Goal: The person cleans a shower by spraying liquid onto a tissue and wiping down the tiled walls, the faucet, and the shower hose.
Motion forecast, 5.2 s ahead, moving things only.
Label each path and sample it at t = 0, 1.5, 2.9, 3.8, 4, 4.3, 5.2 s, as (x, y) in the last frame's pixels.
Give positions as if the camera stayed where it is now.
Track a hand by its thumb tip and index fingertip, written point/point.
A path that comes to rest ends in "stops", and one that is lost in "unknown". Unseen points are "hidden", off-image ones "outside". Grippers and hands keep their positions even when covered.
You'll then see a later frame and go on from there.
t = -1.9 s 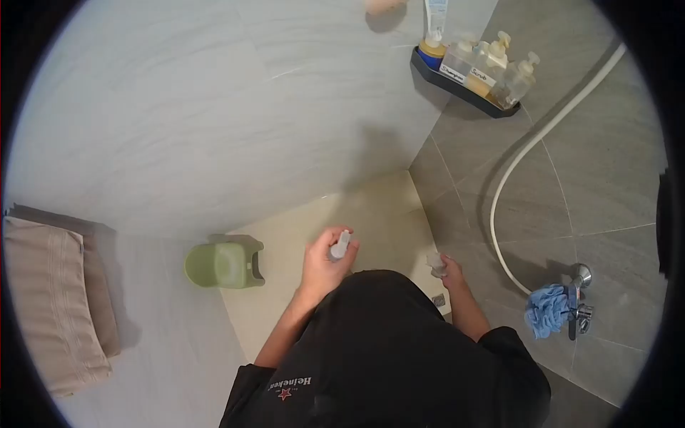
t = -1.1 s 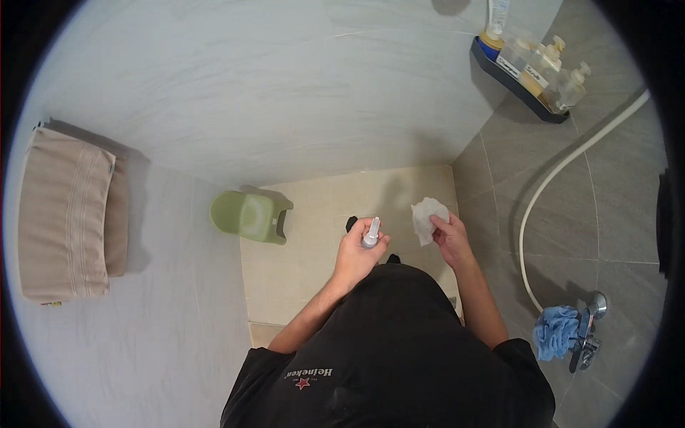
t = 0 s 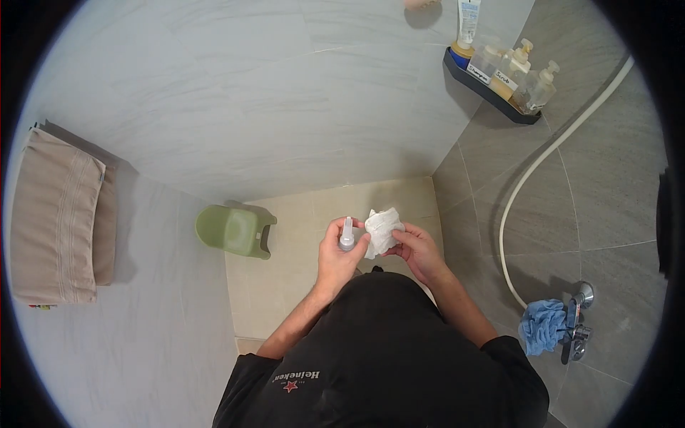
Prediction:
small clear spray bottle: (347, 236) (234, 240) (207, 335) (234, 398) (250, 419) outside outside
white tissue: (382, 231) (251, 230) (198, 329) (218, 380) (249, 400) (251, 410) (252, 405)
left hand: (366, 235)/(355, 223) (240, 236)/(232, 233) (209, 327)/(203, 347) (233, 391)/(229, 406) (245, 413)/(246, 427) outside outside
right hand: (397, 230)/(383, 227) (253, 212)/(250, 218) (192, 333)/(192, 331) (210, 386)/(217, 386) (246, 401)/(253, 404) (244, 416)/(250, 417) (245, 410)/(251, 412)

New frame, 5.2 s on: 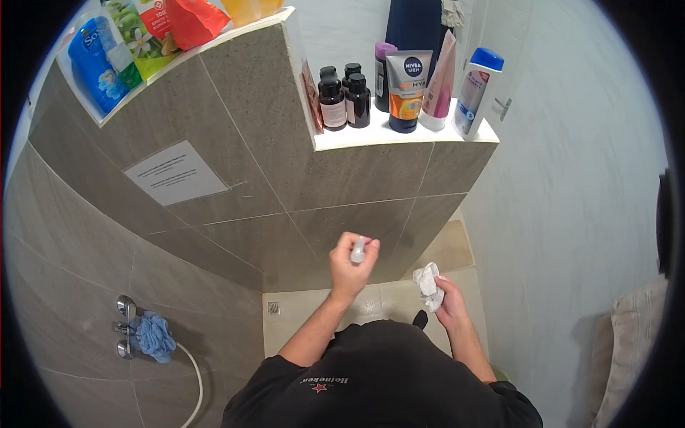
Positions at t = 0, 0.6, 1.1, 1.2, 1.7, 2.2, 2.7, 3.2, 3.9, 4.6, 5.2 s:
small clear spray bottle: (358, 253) (326, 272) (287, 256) (285, 257) (259, 257) (370, 268) (397, 249) (362, 271) (384, 272) (395, 278) (366, 277)
white tissue: (429, 286) (420, 277) (422, 280) (423, 280) (418, 272) (478, 237) (485, 212) (436, 211) (443, 193) (435, 206) (443, 192)
left hand: (375, 243)/(367, 248) (337, 265)/(329, 269) (303, 240)/(297, 242) (300, 240)/(295, 242) (274, 237)/(267, 237) (384, 266)/(378, 261) (414, 244)/(408, 237) (379, 264)/(372, 261) (399, 264)/(391, 261) (410, 269)/(403, 266) (379, 271)/(373, 267)
right hand: (437, 277)/(430, 274) (432, 270)/(426, 265) (433, 275)/(427, 271) (433, 274)/(428, 270) (429, 267)/(422, 260) (490, 243)/(487, 230) (493, 222)/(492, 211) (419, 231)/(425, 212) (423, 209)/(426, 192) (423, 223)/(422, 207) (421, 208)/(429, 187)

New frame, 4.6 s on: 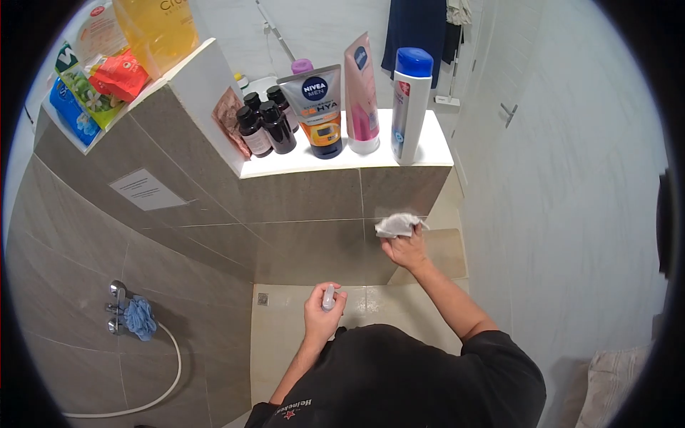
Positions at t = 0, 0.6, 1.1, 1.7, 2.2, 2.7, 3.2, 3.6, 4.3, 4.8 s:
small clear spray bottle: (327, 300) (303, 293) (269, 269) (259, 261) (252, 265) (244, 267) (244, 268) (243, 267) (238, 272) (233, 273)
white tissue: (398, 225) (400, 214) (392, 196) (437, 191) (379, 173) (369, 212) (335, 228) (322, 198) (291, 225) (267, 218)
left hand: (344, 293)/(338, 289) (317, 289)/(312, 284) (282, 268)/(279, 263) (270, 262)/(268, 256) (264, 266)/(262, 259) (256, 266)/(253, 261) (255, 266)/(252, 260) (254, 267)/(250, 261) (248, 270)/(245, 264) (243, 271)/(240, 267)
right hand: (383, 241)/(383, 225) (375, 229)/(384, 207) (355, 214)/(370, 188) (377, 200)/(418, 192) (325, 199)/(365, 167) (335, 231)/(350, 205) (317, 246)/(324, 228) (294, 219)/(304, 194) (277, 246)/(278, 228) (263, 241)/(266, 226)

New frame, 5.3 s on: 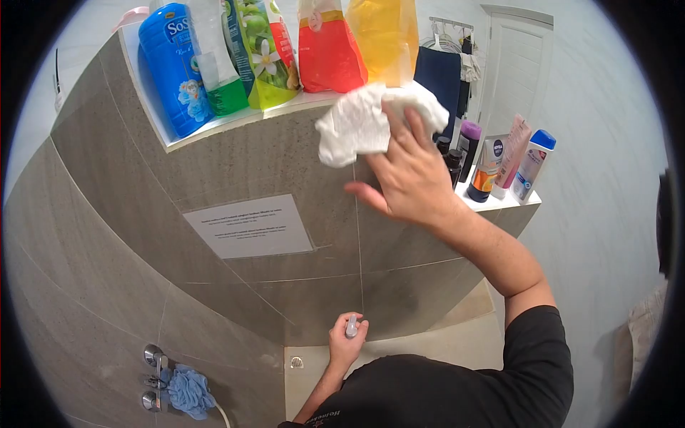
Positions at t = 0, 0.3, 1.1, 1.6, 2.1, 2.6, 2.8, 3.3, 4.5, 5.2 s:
small clear spray bottle: (351, 327) (341, 334) (343, 336) (347, 332) (345, 329) (345, 331) (353, 328) (358, 327) (363, 341) (355, 350)
white tissue: (375, 120) (365, 270) (372, 152) (383, 263) (508, 239) (462, 291) (437, 302) (403, 309) (398, 317) (381, 307)
left hand: (365, 323)/(360, 318) (354, 328)/(349, 324) (357, 332)/(351, 327) (360, 328)/(355, 323) (361, 326)/(355, 321) (359, 327)/(354, 322) (366, 323)/(361, 318) (370, 325)/(366, 319) (375, 338)/(370, 333) (367, 346)/(361, 342)
right hand: (353, 184)/(367, 147) (368, 298)/(355, 272) (354, 205)/(365, 164) (383, 284)/(386, 271) (476, 247)/(499, 232) (477, 279)/(465, 275) (461, 292)/(447, 288) (431, 302)/(412, 292) (422, 308)/(401, 309) (417, 295)/(391, 286)

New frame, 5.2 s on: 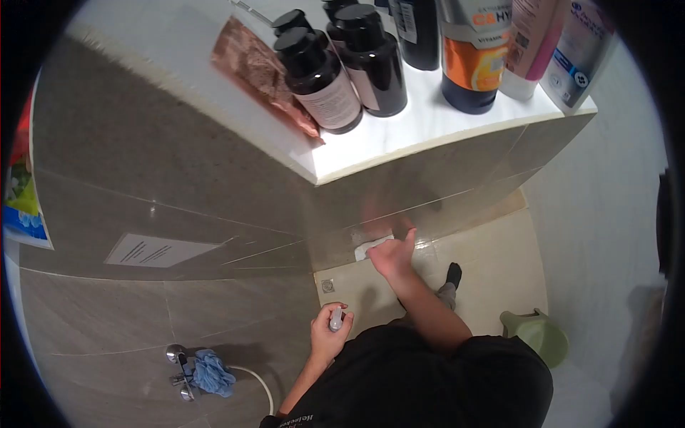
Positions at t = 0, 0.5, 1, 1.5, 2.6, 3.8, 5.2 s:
small clear spray bottle: (336, 320) (334, 314) (333, 311) (330, 312) (325, 317) (320, 342) (327, 356)
white tissue: (372, 248) (373, 236) (363, 255) (358, 253) (385, 271) (378, 252) (358, 267)
left hand: (350, 313)/(344, 308) (347, 308)/(341, 304) (347, 306)/(340, 301) (343, 307)/(336, 302) (337, 312)/(329, 305) (331, 333)/(325, 331) (333, 347)/(326, 346)
right hand: (418, 227)/(382, 217) (441, 194)/(372, 195) (371, 246)/(359, 240) (367, 250)/(353, 248) (389, 255)/(388, 259) (381, 255)/(380, 253) (354, 263)/(351, 261)

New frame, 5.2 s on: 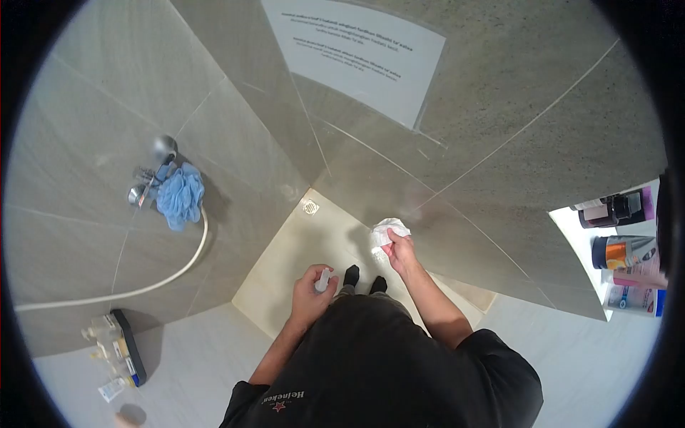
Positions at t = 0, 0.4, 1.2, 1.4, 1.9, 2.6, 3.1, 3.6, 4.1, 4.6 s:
small clear spray bottle: (322, 280) (318, 302) (313, 335) (311, 329) (306, 325) (303, 326) (306, 333) (305, 327) (300, 329) (296, 318)
white tissue: (389, 233) (376, 246) (371, 210) (369, 196) (373, 208) (363, 192) (346, 159) (336, 170) (344, 192) (313, 142)
left hand: (335, 278)/(329, 271) (330, 296)/(323, 291) (322, 327)/(315, 323) (320, 320)/(313, 317) (315, 318)/(307, 314) (311, 318)/(303, 314) (314, 326)/(306, 323) (312, 321)/(304, 318) (307, 323)/(300, 321) (304, 311)/(297, 308)
right hand: (390, 228)/(387, 225) (387, 235)/(377, 237) (367, 222)/(373, 213) (366, 209)/(369, 198) (370, 216)/(370, 214) (370, 202)/(367, 194) (352, 169)/(352, 159) (344, 172)/(342, 170) (338, 198)/(342, 194) (316, 151)/(315, 141)

